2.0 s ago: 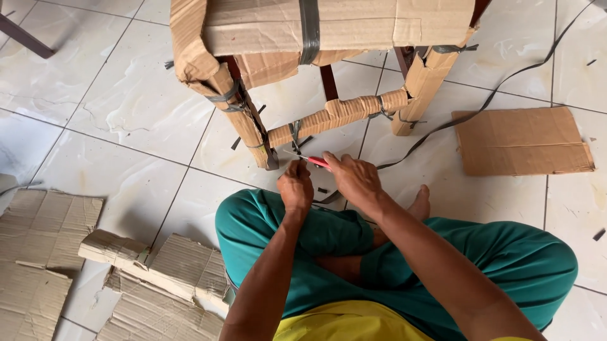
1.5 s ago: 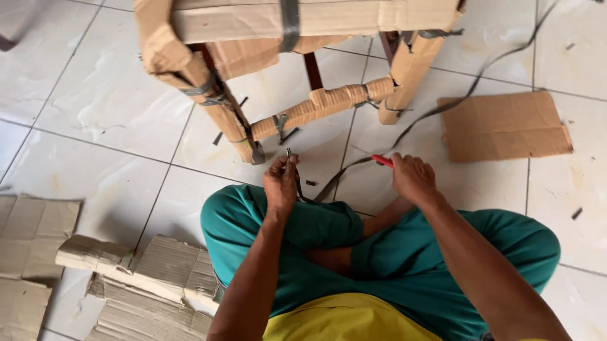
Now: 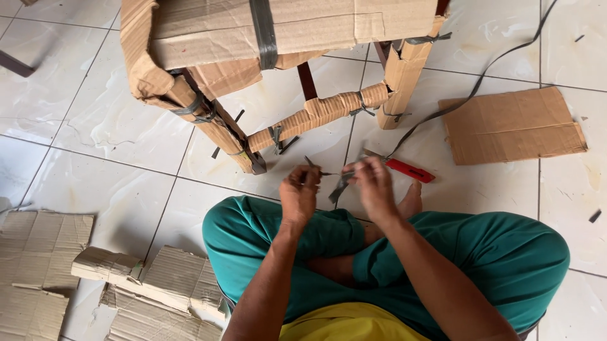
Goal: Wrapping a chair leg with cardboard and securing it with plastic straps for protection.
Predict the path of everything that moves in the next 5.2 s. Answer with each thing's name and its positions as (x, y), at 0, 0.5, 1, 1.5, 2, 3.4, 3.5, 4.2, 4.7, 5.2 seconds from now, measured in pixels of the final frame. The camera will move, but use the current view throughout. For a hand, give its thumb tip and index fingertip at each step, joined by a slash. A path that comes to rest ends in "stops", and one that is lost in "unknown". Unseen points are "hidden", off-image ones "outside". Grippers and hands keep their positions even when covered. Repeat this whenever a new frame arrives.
long black plastic strap: (343, 182) (339, 194) (328, 178) (310, 150) (311, 134) (318, 133) (310, 138) (308, 139) (319, 137) (309, 139)
left hand: (313, 170)/(318, 172) (285, 172)/(289, 174) (290, 124)/(293, 124) (295, 116)/(290, 121) (306, 95)/(303, 101) (302, 147)/(300, 144) (301, 144)/(304, 144) (302, 139)/(299, 136) (316, 141)/(310, 141) (302, 122)/(286, 131)
right hand: (361, 162)/(359, 164) (377, 158)/(393, 132) (329, 170)/(319, 176) (300, 130)/(300, 133) (311, 124)/(314, 131) (321, 132)/(315, 130) (319, 143)/(311, 134) (315, 141)/(307, 144) (332, 129)/(329, 137) (335, 130)/(323, 129)

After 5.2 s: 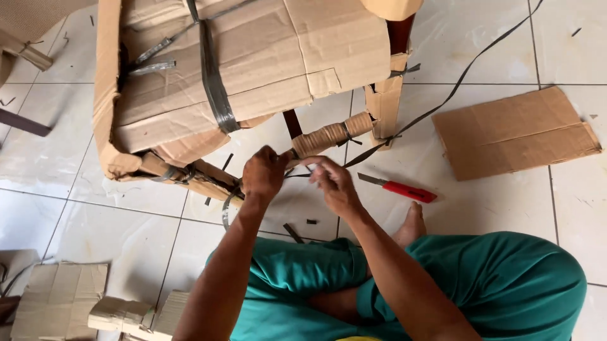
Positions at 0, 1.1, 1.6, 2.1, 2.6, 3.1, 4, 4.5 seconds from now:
red utility knife: (402, 189) (402, 189) (402, 189) (402, 189) (402, 189) (402, 189) (383, 182) (349, 226)
long black plastic strap: (297, 174) (302, 172) (295, 170) (299, 170) (306, 174) (316, 195) (331, 212) (332, 215)
left hand: (290, 157)/(276, 166) (298, 171)/(310, 180) (295, 173)/(303, 183) (297, 176)/(303, 178) (308, 183)/(314, 190) (326, 208)/(333, 216) (343, 226)/(350, 231) (337, 223)/(344, 224)
right hand: (320, 165)/(308, 165) (308, 159)/(308, 166) (299, 165)/(293, 162) (308, 165)/(311, 166) (297, 121)/(299, 125) (317, 196)/(317, 196) (389, 183)/(393, 182) (352, 223)/(349, 210)

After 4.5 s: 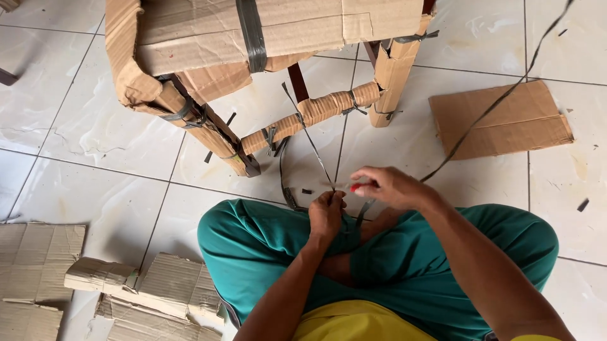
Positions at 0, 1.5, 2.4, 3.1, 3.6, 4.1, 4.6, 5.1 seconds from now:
red utility knife: (357, 188) (394, 180) (394, 180) (394, 180) (394, 180) (394, 180) (394, 180) (341, 171)
long black plastic strap: (332, 186) (352, 155) (342, 117) (338, 135) (338, 149) (334, 168) (345, 148) (417, 187)
left hand: (337, 194)/(343, 196) (343, 167)/(345, 175) (318, 124)/(315, 135) (319, 138)/(320, 141) (300, 175)/(302, 173) (325, 178)/(327, 178) (348, 204)/(353, 206) (287, 105)/(312, 126)
right hand: (358, 187)/(354, 177) (337, 153)/(333, 157) (344, 133)/(341, 138) (350, 155)/(347, 157) (366, 163)/(354, 154) (339, 159)/(334, 150) (357, 156)/(353, 147) (349, 179)/(344, 173)

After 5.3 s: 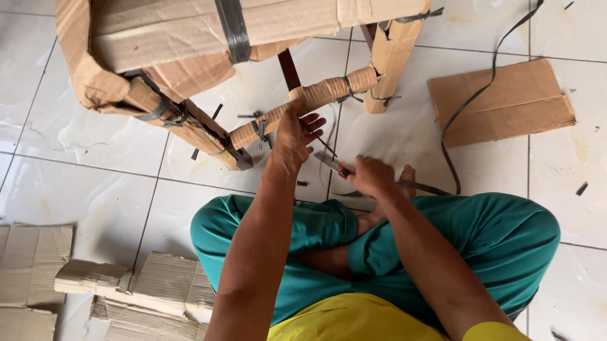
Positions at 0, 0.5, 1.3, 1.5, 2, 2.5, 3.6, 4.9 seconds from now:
red utility knife: (343, 171) (382, 150) (319, 142) (333, 146) (436, 154) (420, 151) stops
long black plastic strap: (425, 188) (425, 188) (425, 188) (425, 188) (425, 188) (368, 132) (454, 141) (329, 85)
left hand: (296, 92)/(312, 108) (291, 125)/(301, 134) (301, 137)/(309, 146) (323, 156)/(329, 165) (325, 174)/(317, 172) (350, 172)/(350, 171) (309, 153)/(314, 162) (312, 101)/(284, 87)
right hand: (353, 172)/(358, 164) (379, 162)/(381, 149) (325, 145)/(314, 141) (339, 150)/(329, 142) (407, 146)/(406, 132) (344, 128)/(342, 134) (344, 159)/(341, 131) (346, 78)/(349, 80)

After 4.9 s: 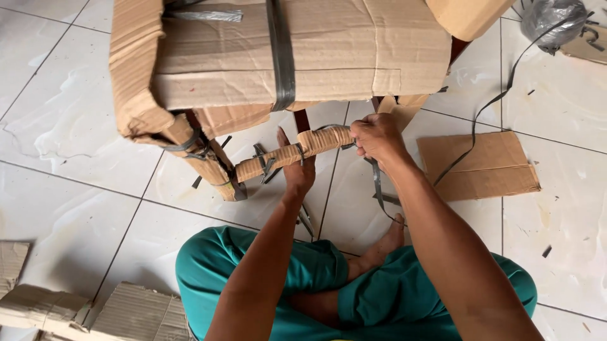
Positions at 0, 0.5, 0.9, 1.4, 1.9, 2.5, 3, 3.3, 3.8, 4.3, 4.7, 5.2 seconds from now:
long black plastic strap: (374, 169) (345, 175) (350, 173) (327, 178) (323, 193) (322, 198) (318, 196) (322, 191) (318, 200) (320, 192) (312, 167) (315, 165)
left hand: (312, 146)/(287, 129) (303, 161)/(304, 166) (306, 152)/(306, 136) (316, 173)/(321, 186) (320, 177)/(326, 187) (319, 171)/(318, 178) (316, 166)/(318, 180) (319, 177)/(321, 188) (299, 177)/(303, 177) (315, 178)/(318, 183) (308, 171)/(309, 179) (305, 171)/(308, 177)
right hand: (352, 132)/(353, 134) (331, 138)/(330, 145) (331, 141)/(335, 146) (329, 183)/(326, 188) (329, 199)/(339, 190) (326, 199)/(321, 202) (321, 202)/(319, 211) (333, 192)/(332, 198) (325, 185)/(314, 175) (322, 171)/(315, 170) (341, 116)/(332, 128) (316, 115)/(319, 129)

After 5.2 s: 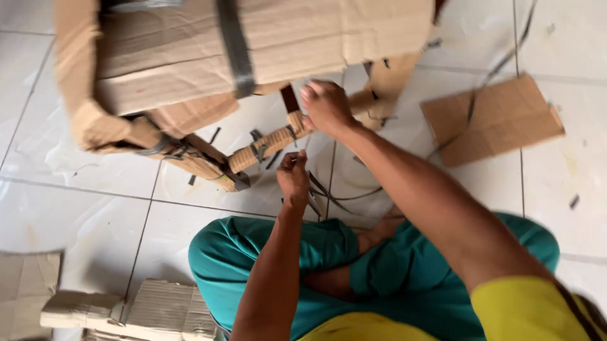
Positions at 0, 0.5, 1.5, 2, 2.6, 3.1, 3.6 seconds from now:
red utility knife: (394, 193) (394, 193) (394, 193) (394, 193) (394, 193) (394, 193) (377, 181)
long black plastic strap: (305, 147) (322, 157) (315, 154) (312, 156) (314, 149) (306, 154) (329, 186)
left hand: (299, 153)/(304, 160) (317, 165)/(321, 165) (308, 156)/(309, 157) (307, 155)/(302, 156) (309, 156)/(305, 161) (299, 168)/(302, 177) (306, 144)/(300, 142)
right hand: (302, 94)/(307, 109) (328, 147)/(330, 159) (320, 152)/(318, 154) (318, 153)/(317, 154) (326, 131)/(325, 140) (315, 101)/(319, 111) (382, 187)/(385, 176)

